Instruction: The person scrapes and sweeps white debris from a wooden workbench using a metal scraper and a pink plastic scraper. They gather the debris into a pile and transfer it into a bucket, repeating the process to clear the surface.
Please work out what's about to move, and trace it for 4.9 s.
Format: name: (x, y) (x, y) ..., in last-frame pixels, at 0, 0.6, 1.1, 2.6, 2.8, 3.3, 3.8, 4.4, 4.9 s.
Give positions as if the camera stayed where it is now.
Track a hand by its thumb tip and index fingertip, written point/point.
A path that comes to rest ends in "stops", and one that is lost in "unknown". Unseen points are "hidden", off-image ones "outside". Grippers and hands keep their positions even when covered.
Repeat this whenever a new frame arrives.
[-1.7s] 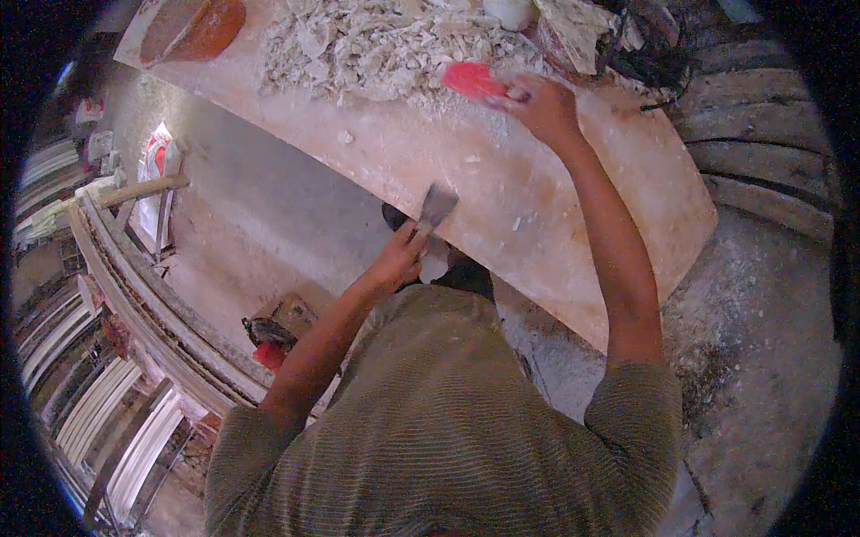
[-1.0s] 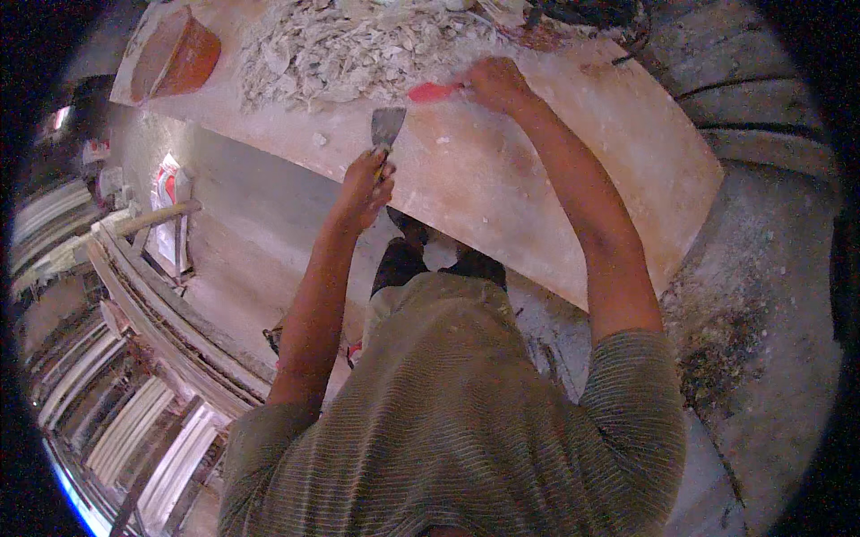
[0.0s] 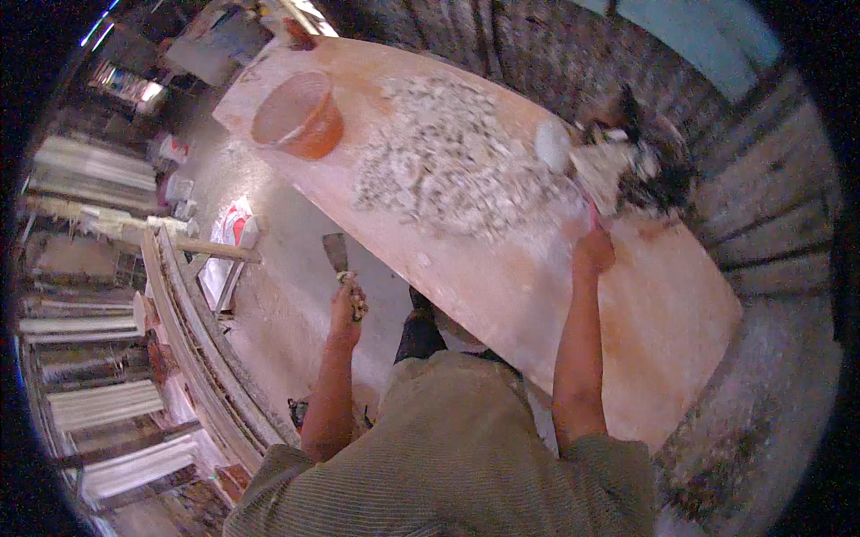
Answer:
metal scraper: (341, 266) (290, 164) (239, 188) (341, 280) (341, 274) (343, 272) (347, 279) (345, 278) (358, 277)
pink plastic scraper: (593, 223) (572, 220) (543, 230) (484, 247) (562, 218) (473, 228) (398, 283) (441, 236) (433, 266)
orange plastic bucket: (298, 117) (304, 111) (285, 140) (383, 274) (384, 271) (383, 268) (385, 272) (386, 271) (395, 275)
left hand: (354, 277)/(356, 284) (297, 146)/(306, 149) (262, 181)/(262, 180) (358, 293)/(358, 291) (361, 290)/(359, 285) (363, 287)/(361, 285) (367, 290)/(364, 285) (366, 289)/(364, 285) (374, 292)/(372, 286)
right hand: (586, 236)/(590, 232) (564, 235)/(571, 234) (545, 228)/(555, 228) (477, 249)/(490, 246) (560, 210)/(570, 206) (464, 239)/(475, 230) (399, 286)/(409, 278) (440, 249)/(445, 246) (417, 278)/(423, 281)

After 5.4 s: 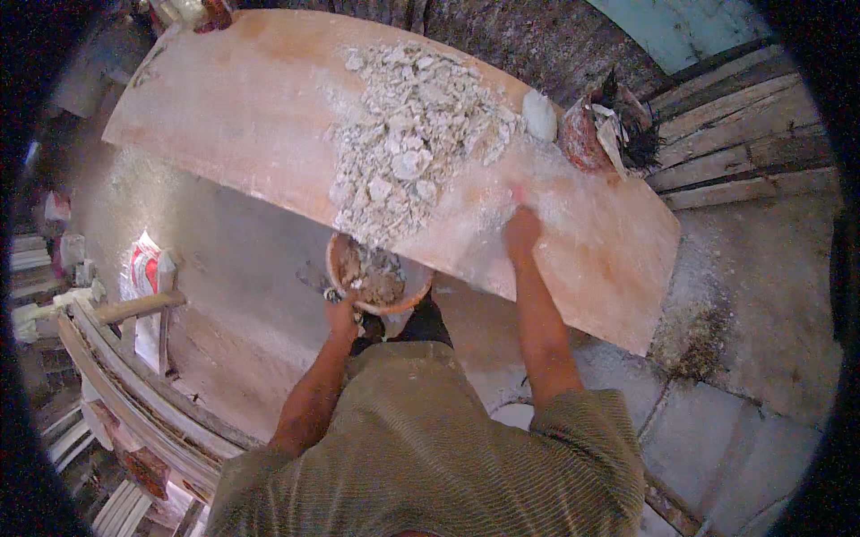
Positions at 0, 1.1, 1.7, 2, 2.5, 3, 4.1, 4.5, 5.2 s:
metal scraper: (327, 290) (320, 298) (316, 293) (319, 290) (296, 289) (293, 289) (298, 281) (279, 285) (282, 286)
pink plastic scraper: (519, 205) (500, 132) (439, 196) (394, 249) (465, 194) (396, 234) (364, 247) (450, 41) (341, 129)
orange plastic bucket: (380, 266) (370, 273) (369, 269) (366, 266) (348, 260) (347, 257) (347, 261) (327, 255) (328, 253)
left hand: (353, 295)/(342, 291) (351, 301)/(342, 298) (346, 297)/(337, 291) (348, 292)/(340, 286) (327, 290)/(321, 282) (323, 290)/(315, 287) (326, 284)/(321, 283) (308, 286)/(301, 283) (312, 280)/(305, 279)
right hand: (513, 218)/(516, 215) (500, 146)/(498, 135) (443, 208)/(446, 205) (396, 268)/(399, 265) (466, 201)/(470, 203) (401, 237)/(402, 233) (363, 253)/(368, 243) (447, 49)/(458, 51) (347, 120)/(353, 119)

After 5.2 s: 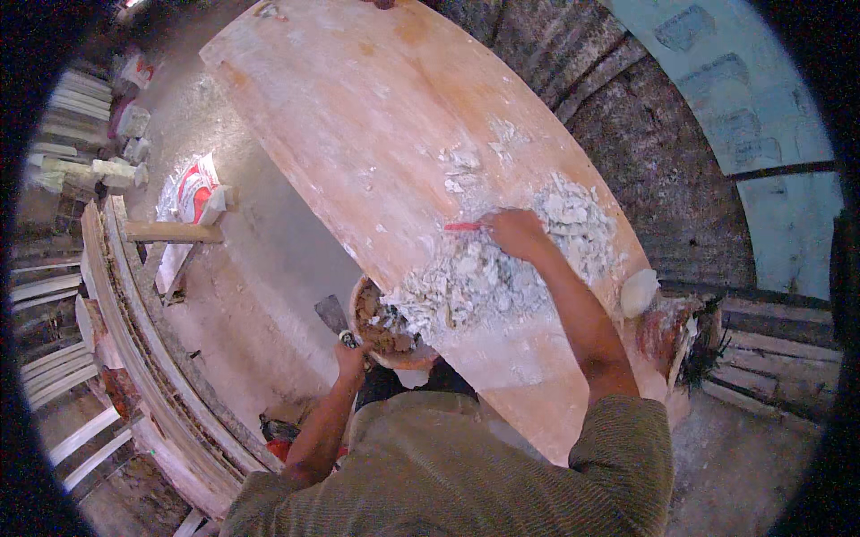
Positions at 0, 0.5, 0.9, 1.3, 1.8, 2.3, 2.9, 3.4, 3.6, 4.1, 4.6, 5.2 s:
metal scraper: (340, 329) (343, 328) (348, 328) (359, 331) (351, 331) (359, 334) (360, 337) (355, 334) (356, 329) (350, 322) (345, 318) (342, 315)
pink plastic scraper: (477, 226) (445, 172) (417, 272) (428, 319) (505, 339) (537, 368) (525, 369) (454, 344) (497, 290) (454, 314) (490, 223) (394, 263)
orange plastic bucket: (398, 324) (397, 322) (398, 324) (410, 337) (405, 336) (414, 335) (417, 339) (412, 337) (414, 335) (407, 321) (399, 322) (398, 318)
left hand: (371, 342)/(365, 334) (375, 341)/(369, 335) (382, 342)/(375, 331) (389, 351)/(384, 340) (381, 352)/(378, 340) (389, 351)/(385, 341) (387, 354)/(383, 344) (383, 350)/(379, 340) (385, 351)/(382, 342) (379, 342)/(374, 332) (374, 336)/(370, 329) (371, 334)/(367, 324)
right hand: (489, 223)/(493, 219) (461, 179)/(455, 169) (437, 273)/(431, 264) (435, 326)/(429, 318) (500, 339)/(508, 332) (537, 367)/(544, 362) (513, 382)/(518, 376) (456, 356)/(461, 353) (497, 311)/(501, 304) (451, 334)/(456, 330) (494, 225)/(496, 221) (412, 271)/(406, 262)

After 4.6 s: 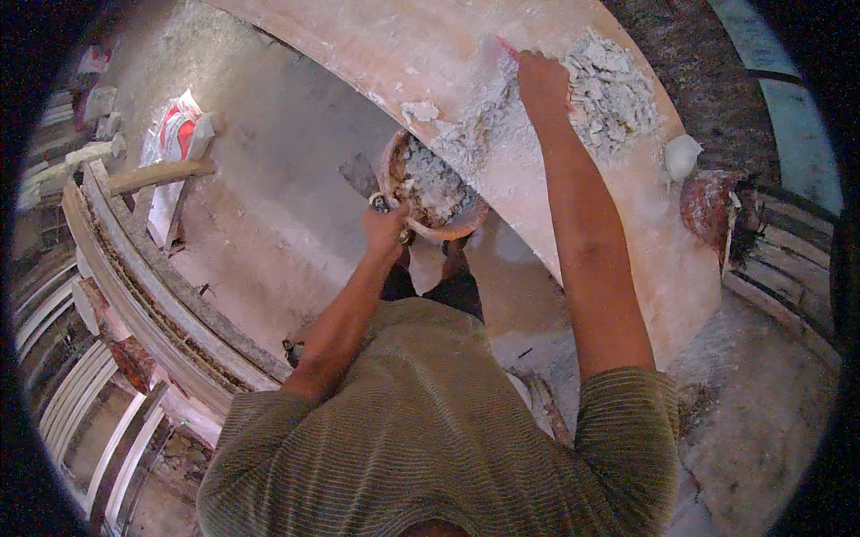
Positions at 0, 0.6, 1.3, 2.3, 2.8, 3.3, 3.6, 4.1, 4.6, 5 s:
metal scraper: (371, 192) (366, 191) (378, 193) (375, 195) (372, 197) (367, 203) (364, 204) (278, 247) (156, 214) outside
pink plastic scraper: (524, 63) (425, 111) (478, 150) (439, 29) (493, 142) (482, 189) (469, 179) (423, 218) (319, 62) outside
orange plastic bucket: (434, 185) (431, 183) (441, 187) (438, 188) (434, 185) (433, 195) (429, 193) (352, 218) (232, 132) outside
left hand: (407, 206)/(401, 201) (403, 206)/(396, 198) (415, 208)/(408, 202) (415, 210)/(404, 201) (409, 211)/(400, 201) (406, 218)/(399, 206) (401, 222)/(387, 209) (313, 262)/(305, 256) (188, 216)/(193, 204) outside
right hand: (530, 64)/(529, 62) (448, 115)/(437, 109) (498, 170)/(495, 161) (429, 26)/(428, 21) (492, 167)/(491, 152) (481, 211)/(490, 189) (470, 200)/(476, 181) (417, 210)/(420, 206) (311, 51)/(308, 52) outside

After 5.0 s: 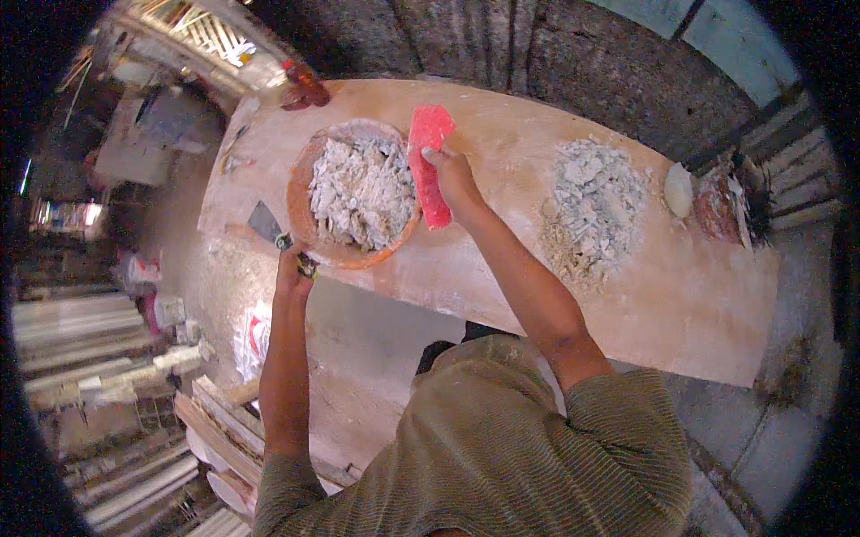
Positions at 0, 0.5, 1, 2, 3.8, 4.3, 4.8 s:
metal scraper: (275, 235) (297, 178) (302, 232) (404, 267) (533, 324) (672, 248) (656, 278)
pink plastic scraper: (430, 164) (462, 206) (499, 180) (635, 130) (697, 301) (704, 269) (674, 234)
orange plastic bucket: (356, 193) (382, 159) (387, 166) stops
left hand: (307, 243)/(308, 229) (325, 195)/(326, 184) (318, 243)/(318, 251) (403, 284)/(397, 283) (523, 339)/(525, 335) (670, 254)/(666, 263) (659, 287)/(652, 295)
right hand: (425, 151)/(418, 153) (460, 202)/(469, 205) (493, 173)/(506, 174) (636, 129)/(639, 126) (693, 302)/(692, 299) (707, 281)/(707, 274) (678, 251)/(677, 245)

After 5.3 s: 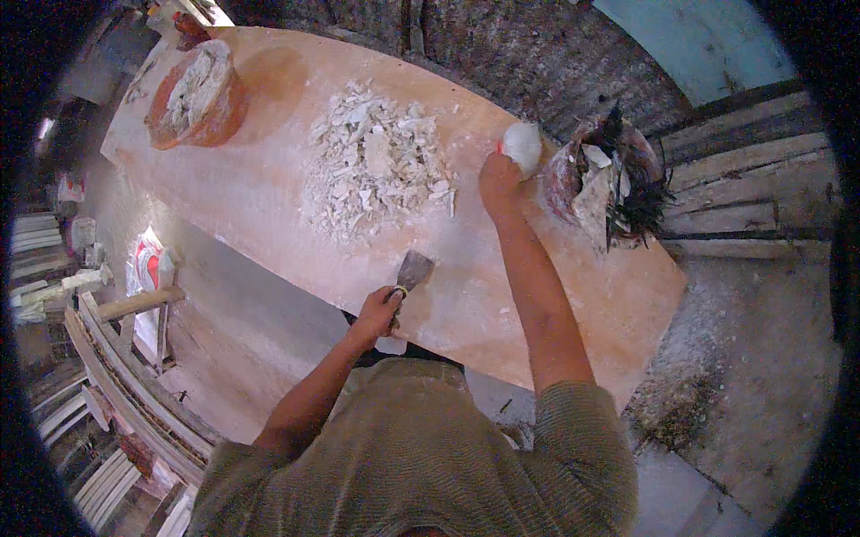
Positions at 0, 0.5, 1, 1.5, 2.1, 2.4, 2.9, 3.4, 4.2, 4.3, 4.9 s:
metal scraper: (407, 281) (401, 289) (378, 312) (406, 264) (425, 285) (402, 289) (311, 321) (267, 301) (174, 152) (175, 155) (168, 161)
pink plastic scraper: (500, 150) (491, 190) (497, 259) (543, 341) (512, 315) (483, 282) (402, 248) (332, 192) (398, 90) (382, 106) (378, 109)
left hand: (401, 293)/(405, 297) (394, 304)/(397, 308) (371, 323)/(373, 325) (399, 278)/(402, 287) (416, 297)/(416, 304) (392, 303)/(392, 312) (310, 333)/(317, 337) (267, 313)/(275, 315) (190, 145)/(193, 151) (197, 140)/(199, 149) (186, 156)/(191, 159)
right hand: (488, 169)/(489, 171) (486, 190)/(486, 185) (486, 259)/(486, 260) (533, 328)/(539, 321) (507, 311)/(522, 299) (474, 279)/(488, 270) (420, 252)/(416, 247) (342, 211)/(340, 197) (403, 95)/(412, 97) (395, 109)/(402, 110) (383, 113)/(380, 110)

